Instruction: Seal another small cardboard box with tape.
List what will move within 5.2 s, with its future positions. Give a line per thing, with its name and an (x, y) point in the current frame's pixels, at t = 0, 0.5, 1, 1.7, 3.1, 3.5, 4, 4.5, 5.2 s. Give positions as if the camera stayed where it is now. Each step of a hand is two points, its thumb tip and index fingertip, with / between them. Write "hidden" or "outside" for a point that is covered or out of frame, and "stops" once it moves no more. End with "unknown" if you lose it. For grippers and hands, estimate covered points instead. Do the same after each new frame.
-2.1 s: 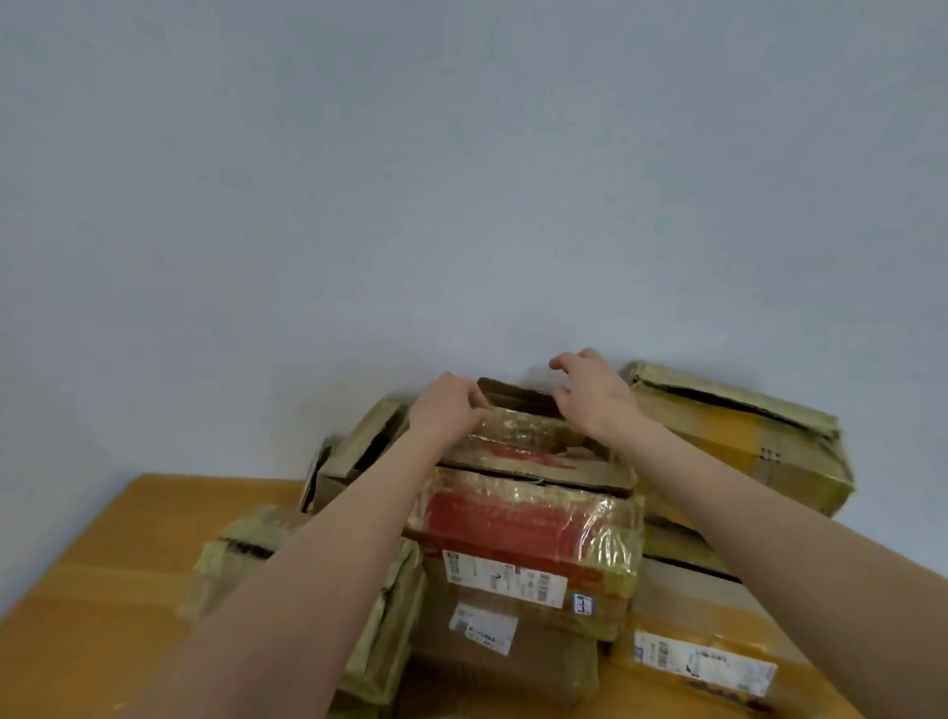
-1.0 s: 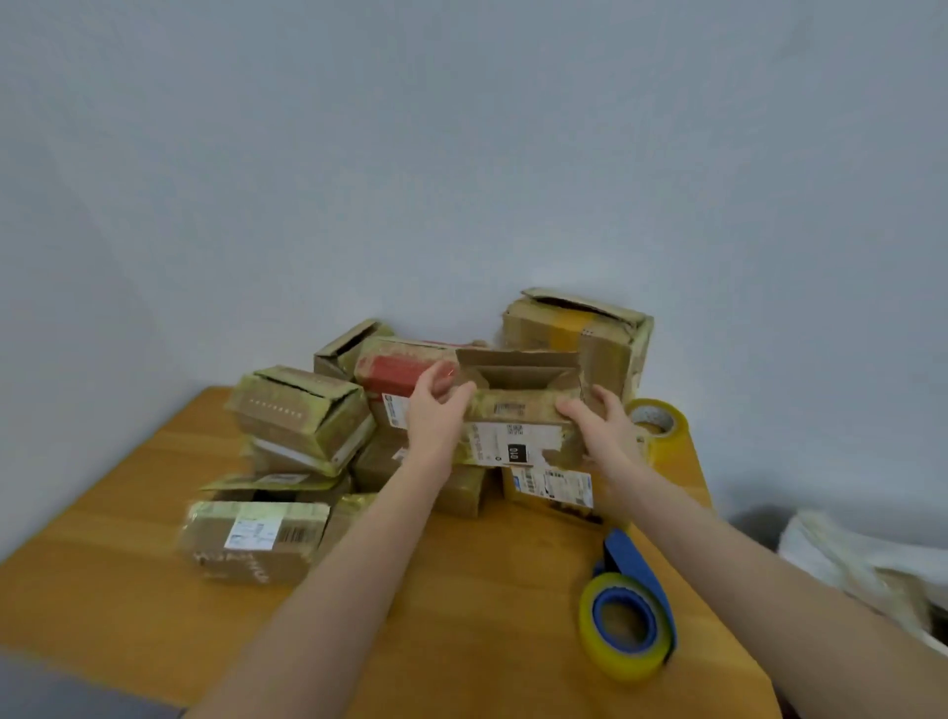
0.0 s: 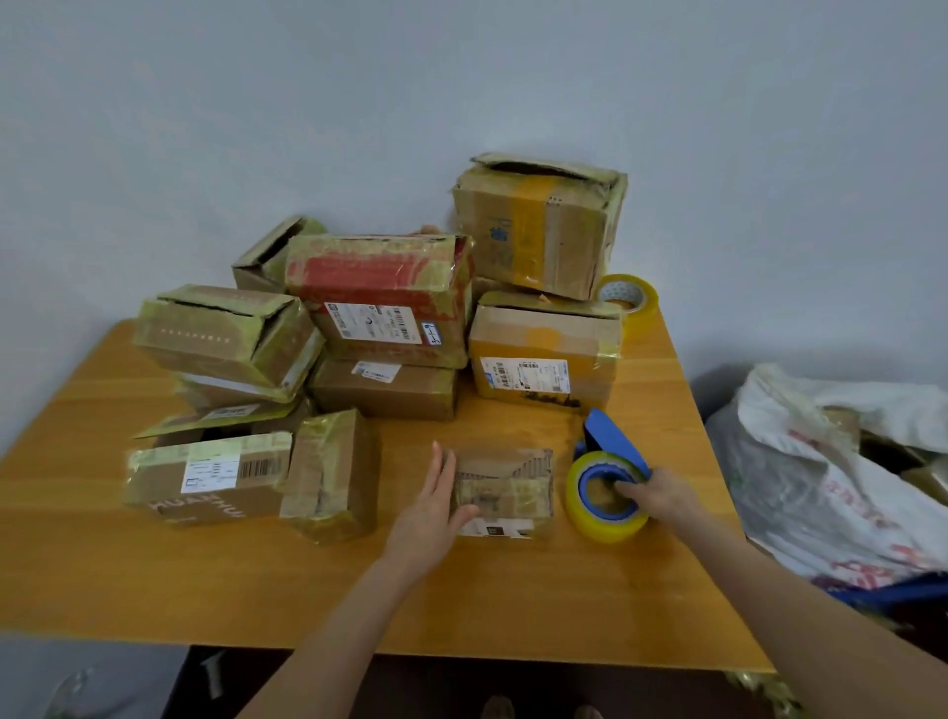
small cardboard box with white label: (502, 494) (502, 492) (523, 501) (517, 503) (517, 503) (530, 503) (521, 499) (531, 502) (521, 487)
blue tape dispenser with tape roll: (607, 480) (628, 465) (562, 442) (565, 442) (553, 454) (554, 453) (591, 463) (583, 460) (613, 457)
left hand: (479, 500)/(452, 443) (484, 507)/(460, 440) (510, 504)/(487, 442) (485, 456)/(491, 453) (447, 482)/(425, 450) (493, 508)/(485, 451) (482, 511)/(477, 449) (512, 498)/(506, 448) (491, 498)/(498, 445)
right hand: (614, 489)/(640, 501) (626, 475)/(633, 471) (563, 469)/(560, 418) (566, 479)/(562, 425) (537, 468)/(527, 413) (533, 470)/(525, 410) (584, 478)/(565, 426) (567, 476)/(562, 414) (617, 480)/(593, 424)

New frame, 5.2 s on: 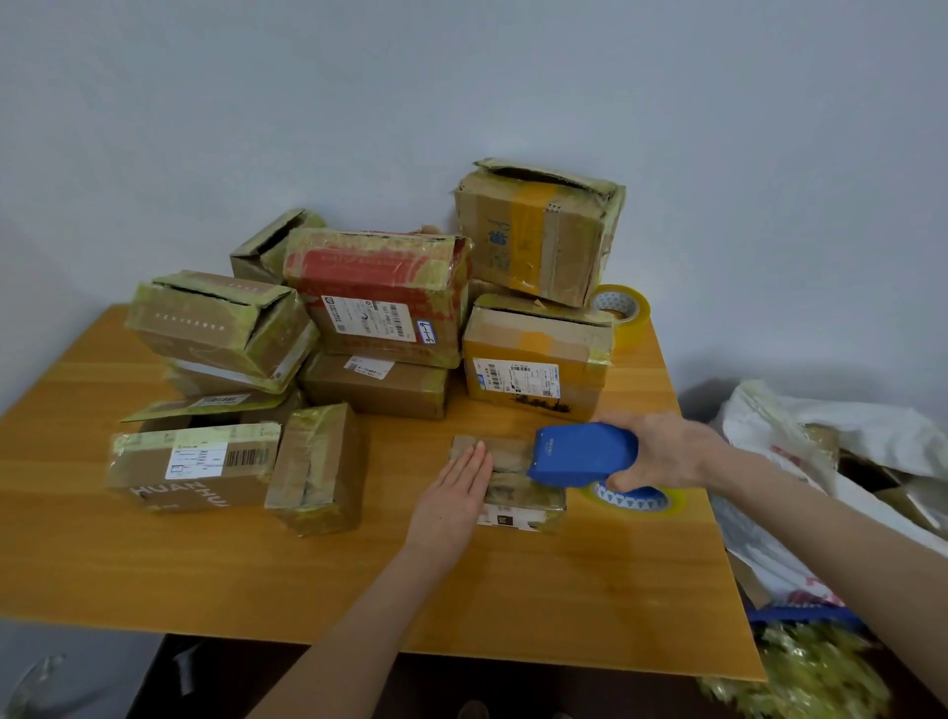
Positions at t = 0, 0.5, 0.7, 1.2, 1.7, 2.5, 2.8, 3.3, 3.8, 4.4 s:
small cardboard box with white label: (508, 486) (502, 479) (504, 480) (494, 477) (505, 475) (509, 472) (507, 472) (506, 474) (493, 473) (528, 464)
blue tape dispenser with tape roll: (600, 463) (587, 466) (588, 467) (594, 472) (638, 475) (643, 482) (650, 491) (649, 501) (646, 462) (635, 445)
left hand: (478, 496)/(488, 444) (516, 509)/(520, 458) (508, 498)/(494, 441) (520, 508)/(515, 450) (530, 501)/(511, 465) (555, 501)/(547, 448) (554, 503)/(546, 446) (548, 504)/(552, 449) (564, 533)/(528, 477) (527, 526)/(533, 452)
right hand: (603, 483)/(582, 428) (586, 483)/(572, 431) (592, 488)/(576, 431) (593, 501)/(580, 445) (650, 495)/(618, 434) (661, 507)/(628, 443) (667, 517)/(634, 463) (639, 509)/(625, 482) (634, 463)/(635, 433) (640, 474)/(631, 437)

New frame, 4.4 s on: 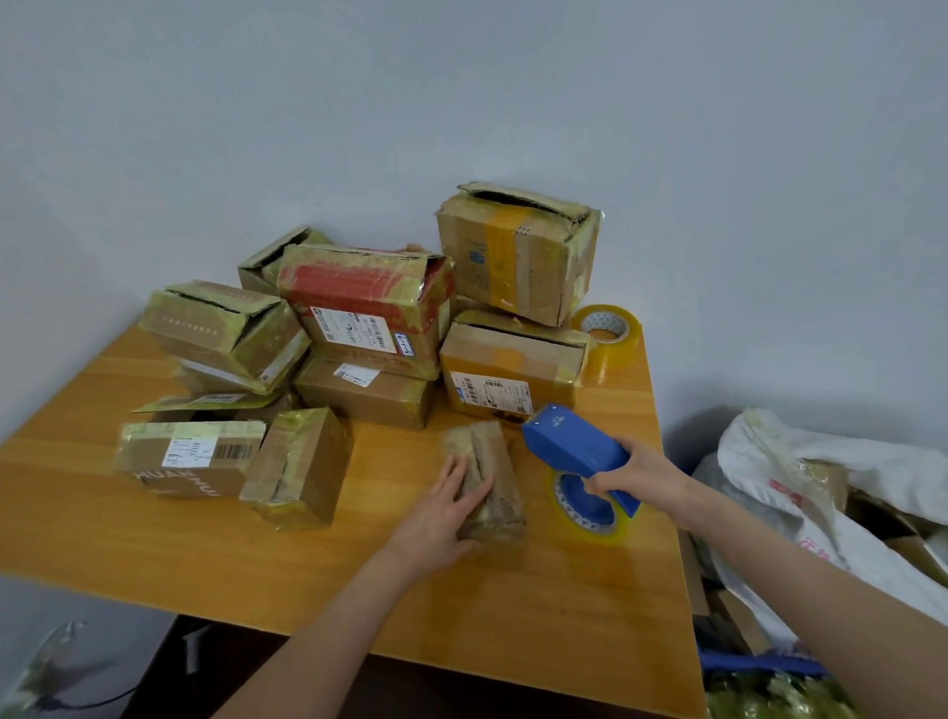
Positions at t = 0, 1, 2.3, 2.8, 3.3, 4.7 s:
blue tape dispenser with tape roll: (585, 465) (560, 476) (585, 501) (573, 517) (558, 521) (594, 491)
left hand: (478, 538)/(491, 466) (491, 445)/(502, 460) (433, 493)/(429, 515) (443, 499)/(444, 527) (465, 535)/(483, 480) (468, 545)/(488, 482)
right hand: (582, 495)/(588, 457) (571, 520)/(560, 459) (600, 531)/(563, 463) (584, 549)/(556, 481) (562, 552)/(552, 481) (570, 494)/(577, 469)

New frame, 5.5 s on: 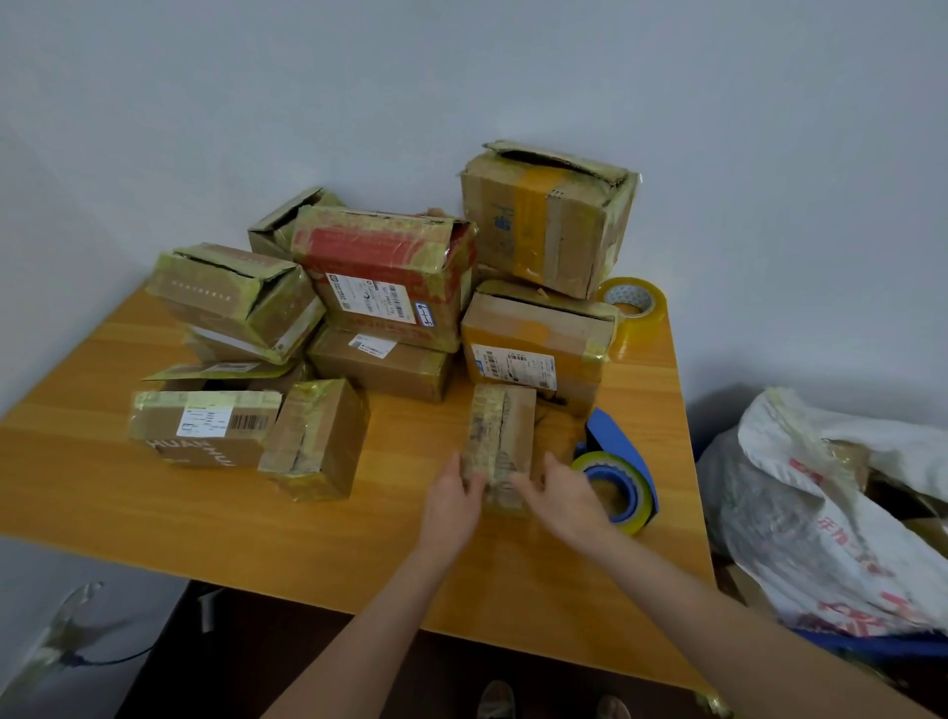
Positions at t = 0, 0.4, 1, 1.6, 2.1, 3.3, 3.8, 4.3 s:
blue tape dispenser with tape roll: (616, 474) (616, 474) (616, 474) (616, 474) (616, 474) (607, 480) (595, 486) (602, 430)
left hand: (481, 466)/(465, 452) (464, 466)/(470, 470) (479, 493)/(464, 474) (484, 492)/(459, 428) (503, 479)/(463, 415) (491, 499)/(499, 430) (453, 490)/(494, 435) (501, 467)/(475, 411)
right hand: (510, 471)/(542, 455) (517, 466)/(527, 496) (515, 496)/(518, 456) (512, 498)/(517, 465) (522, 474)/(501, 439) (613, 494)/(645, 486) (575, 461)/(612, 448) (615, 460)/(603, 422)

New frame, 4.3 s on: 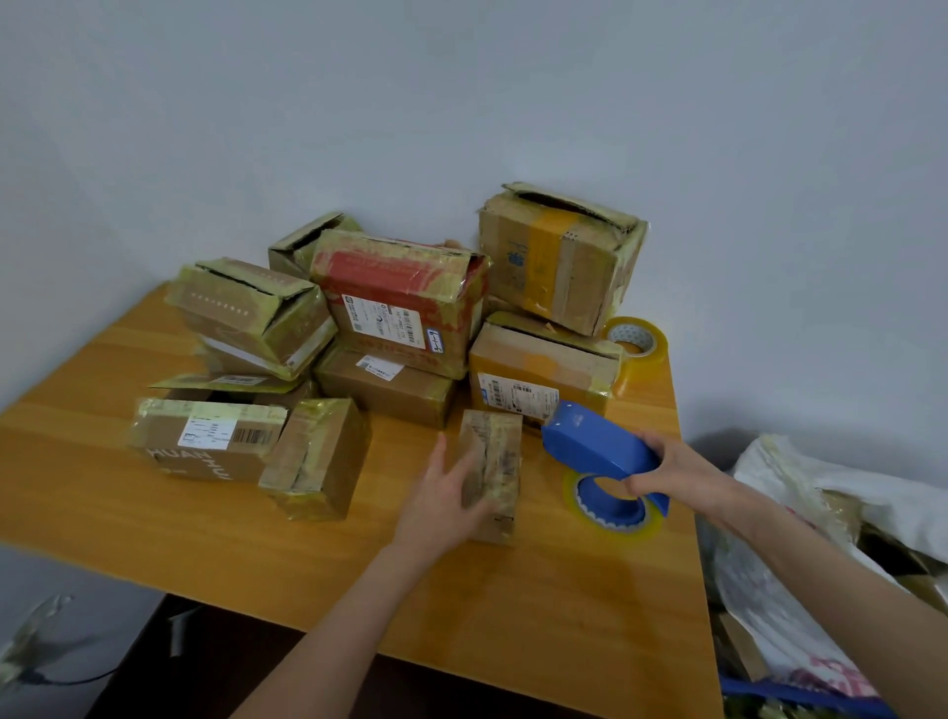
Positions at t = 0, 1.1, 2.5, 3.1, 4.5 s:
blue tape dispenser with tape roll: (607, 465) (591, 510) (575, 527) (573, 526) (582, 525)
left hand: (503, 497)/(480, 439) (429, 471)/(427, 495) (434, 494)/(425, 502) (442, 494)/(430, 528) (482, 547)/(502, 479)
right hand: (619, 496)/(607, 457) (610, 543)/(582, 477) (592, 559)/(573, 493) (587, 562)/(570, 497) (588, 552)/(577, 509)

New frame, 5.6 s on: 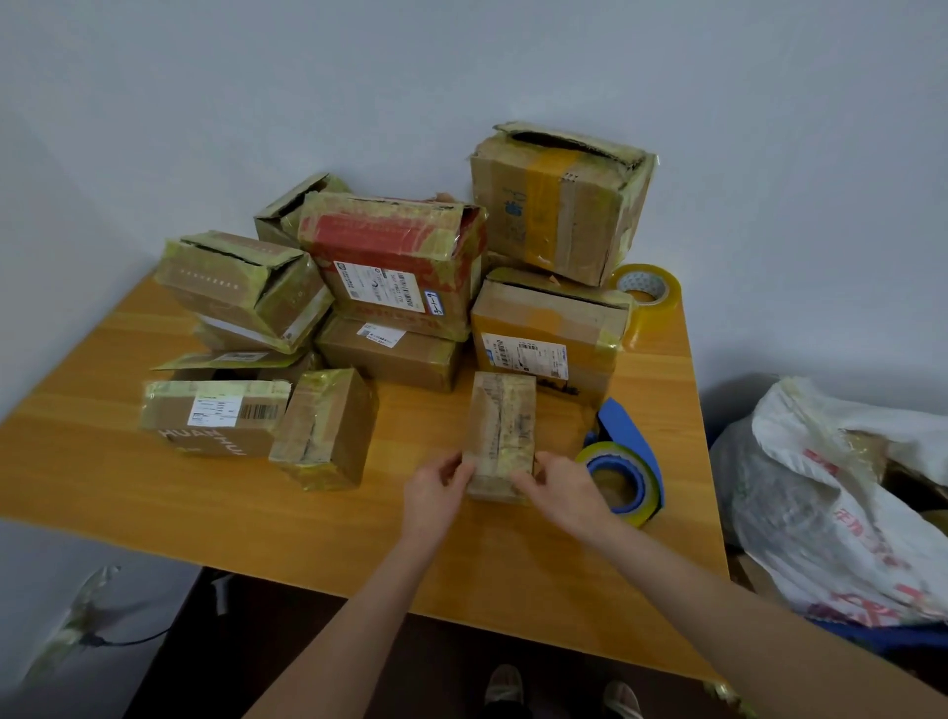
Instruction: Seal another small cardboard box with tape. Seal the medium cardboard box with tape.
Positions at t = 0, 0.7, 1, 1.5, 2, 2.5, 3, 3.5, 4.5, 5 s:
small cardboard box with white label: (501, 434) (495, 431) (493, 429) (496, 434) (475, 435) (418, 445) (314, 394) (60, 341) (93, 253) (130, 257)
small taped plain cardboard box: (324, 427) (324, 427) (324, 427) (324, 427) (319, 416) (362, 438) (212, 409) outside (53, 271) (126, 266)
left hand: (468, 457)/(459, 451) (482, 485)/(467, 459) (483, 483)/(464, 445) (492, 477)/(476, 451) (346, 413)/(333, 397) (342, 453)/(332, 455) (165, 456)/(174, 451) outside outside/(9, 277) (76, 258)/(87, 262)
right hand: (510, 468)/(528, 465) (506, 483)/(520, 423) (484, 484)/(520, 436) (494, 463)/(521, 429) (478, 454)/(505, 433) (412, 464)/(443, 457) (340, 422)/(349, 403) (86, 356)/(135, 347) (92, 261)/(143, 274) (139, 258)/(165, 273)

